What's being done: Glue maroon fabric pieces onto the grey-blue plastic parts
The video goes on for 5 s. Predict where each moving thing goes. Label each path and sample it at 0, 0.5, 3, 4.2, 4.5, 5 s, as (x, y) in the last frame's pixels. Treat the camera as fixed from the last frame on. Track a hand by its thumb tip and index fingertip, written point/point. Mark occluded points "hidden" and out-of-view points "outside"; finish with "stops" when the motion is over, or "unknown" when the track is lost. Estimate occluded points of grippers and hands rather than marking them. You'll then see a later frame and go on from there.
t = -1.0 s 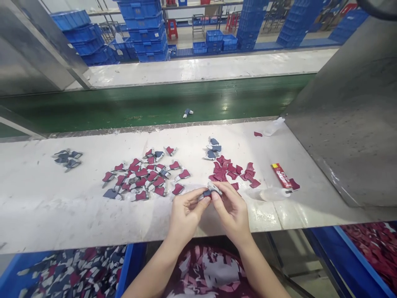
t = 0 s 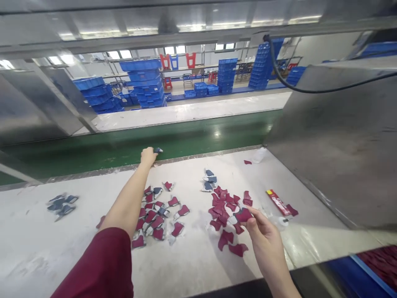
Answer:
grey-blue plastic part with maroon fabric: (241, 216) (244, 222) (205, 240) (182, 236) (180, 216) (178, 228)
grey-blue plastic part: (158, 151) (200, 175) (199, 181) stops
grey-blue plastic part: hidden (169, 153) (169, 153) (169, 153) (169, 153) (161, 150)
left hand: (166, 147)/(163, 143) (199, 179)/(198, 163) unknown
right hand: (247, 214)/(240, 207) (257, 232)/(244, 218) (201, 248)/(201, 233) (184, 237)/(181, 234) (177, 224)/(169, 217) (214, 238)/(208, 229)

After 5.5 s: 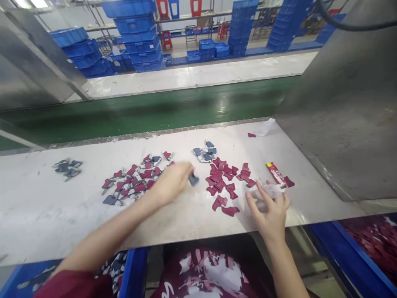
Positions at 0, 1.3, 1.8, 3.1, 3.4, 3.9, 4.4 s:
grey-blue plastic part: (193, 178) (200, 191) (200, 191) (199, 193) stops
translucent glue bottle: (268, 193) (235, 202) (234, 202) (237, 206) (232, 205) (229, 205) (227, 204)
left hand: (191, 166)/(191, 174) (201, 199)/(203, 194) stops
right hand: (247, 195)/(254, 184) (225, 196)/(228, 192) (225, 196)/(227, 193) (229, 200)/(230, 198) (225, 200)/(226, 198) (222, 200)/(222, 197) (220, 200)/(221, 195)

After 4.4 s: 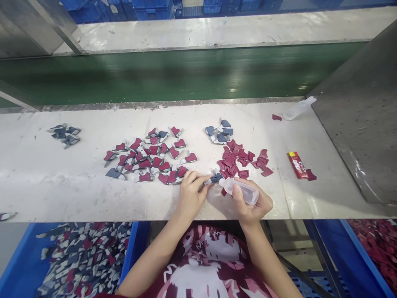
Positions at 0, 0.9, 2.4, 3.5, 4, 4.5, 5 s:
translucent glue bottle: (243, 191) (307, 178) (298, 181) stops
maroon fabric piece: hidden hidden (245, 178) (221, 180) (223, 180) (225, 184) (222, 186)
left hand: (210, 181)/(213, 178) (211, 181)/(212, 177) (221, 180)/(214, 171) (217, 183)/(216, 173) (220, 183)/(216, 175) (220, 188)/(219, 176) (217, 188)/(217, 178)
right hand: (233, 185)/(234, 181) (293, 177)/(321, 175) (252, 177)/(244, 174) (228, 181)/(227, 178) (227, 184)/(225, 181) (229, 183)/(223, 179) (227, 188)/(221, 175)

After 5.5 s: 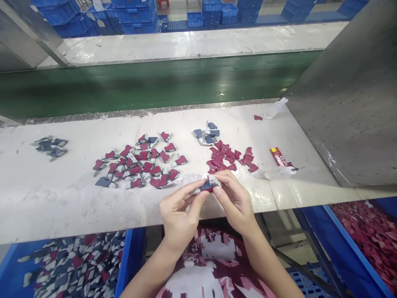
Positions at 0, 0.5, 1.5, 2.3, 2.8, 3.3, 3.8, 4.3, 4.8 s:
grey-blue plastic part: (207, 185) (204, 187) (206, 180) (215, 197) (216, 189) (206, 182) (213, 174) (173, 138) (173, 137)
maroon fabric piece: (210, 190) hidden hidden (215, 192) (216, 190) (207, 187) (214, 178) (174, 138) (174, 137)
left hand: (207, 192)/(206, 182) (203, 194)/(202, 185) (203, 192)/(204, 181) (214, 195)/(218, 192) (216, 189)/(217, 188) (207, 186)/(208, 182) (212, 175)/(214, 175) (175, 137)/(179, 134) (195, 142)/(199, 139)
right hand: (215, 188)/(209, 180) (212, 191)/(203, 180) (209, 179)/(203, 180) (220, 193)/(212, 193) (219, 194)/(218, 191) (214, 182)/(207, 180) (218, 176)/(212, 170) (284, 186)/(313, 181) (255, 180)/(277, 164)

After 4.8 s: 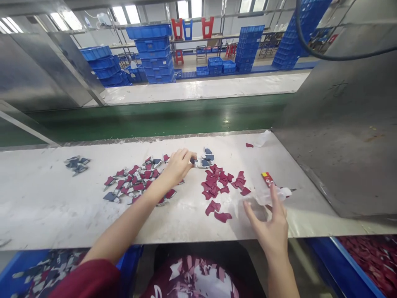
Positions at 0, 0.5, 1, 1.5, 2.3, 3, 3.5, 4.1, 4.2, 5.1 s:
grey-blue plastic part: (194, 161) (199, 200) (200, 198) (199, 198) (199, 198) (199, 198) (198, 198) (199, 199) (199, 198) (191, 190)
translucent glue bottle: (272, 196) (255, 213) (229, 209) (222, 206) (230, 209) (220, 209) (219, 208) (222, 208) (228, 208) (248, 208)
left hand: (192, 164)/(196, 162) (198, 205)/(198, 196) (194, 202)/(195, 200) (193, 202)/(195, 200) (195, 203)/(194, 200) (195, 203)/(195, 200) (195, 202)/(195, 200) (194, 202)/(195, 199) (195, 202)/(195, 199) (190, 195)/(186, 192)
right hand: (245, 202)/(265, 187) (238, 205)/(246, 198) (216, 203)/(220, 198) (212, 202)/(215, 195) (220, 203)/(221, 199) (211, 205)/(212, 200) (209, 204)/(211, 198) (213, 204)/(213, 200) (221, 202)/(221, 199) (231, 199)/(245, 193)

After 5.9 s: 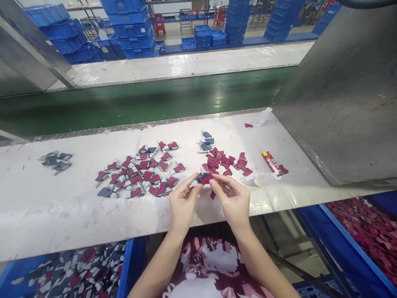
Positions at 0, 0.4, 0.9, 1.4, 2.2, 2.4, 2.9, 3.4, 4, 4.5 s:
grey-blue plastic part: (203, 177) (203, 180) (205, 181) (210, 184) (204, 183) (206, 187) (208, 193) (202, 185) (185, 160) (175, 144)
grey-blue plastic part: (205, 147) (205, 147) (205, 147) (205, 147) (205, 147) (205, 147) (205, 147) (205, 147) (205, 146) (196, 165)
translucent glue bottle: (265, 180) (265, 180) (265, 180) (265, 180) (265, 180) (265, 180) (265, 180) (265, 180) (265, 180) (274, 183)
maroon fabric piece: (207, 179) (206, 181) (207, 184) (209, 190) (204, 186) (208, 184) (207, 190) (203, 185) (186, 160) (175, 144)
left hand: (202, 184)/(198, 173) (206, 187)/(202, 176) (204, 185)/(202, 179) (203, 192)/(207, 187) (203, 191)/(205, 182) (204, 188)/(205, 183) (214, 193)/(214, 192) (200, 180)/(198, 186) (196, 145)/(204, 146) (194, 165)/(199, 167)
right hand: (212, 181)/(211, 176) (211, 183)/(210, 180) (212, 186)/(209, 181) (212, 186)/(209, 180) (206, 182)/(205, 181) (207, 190)/(208, 173) (214, 195)/(207, 191) (217, 191)/(210, 188) (253, 186)/(256, 180) (252, 184)/(271, 173)

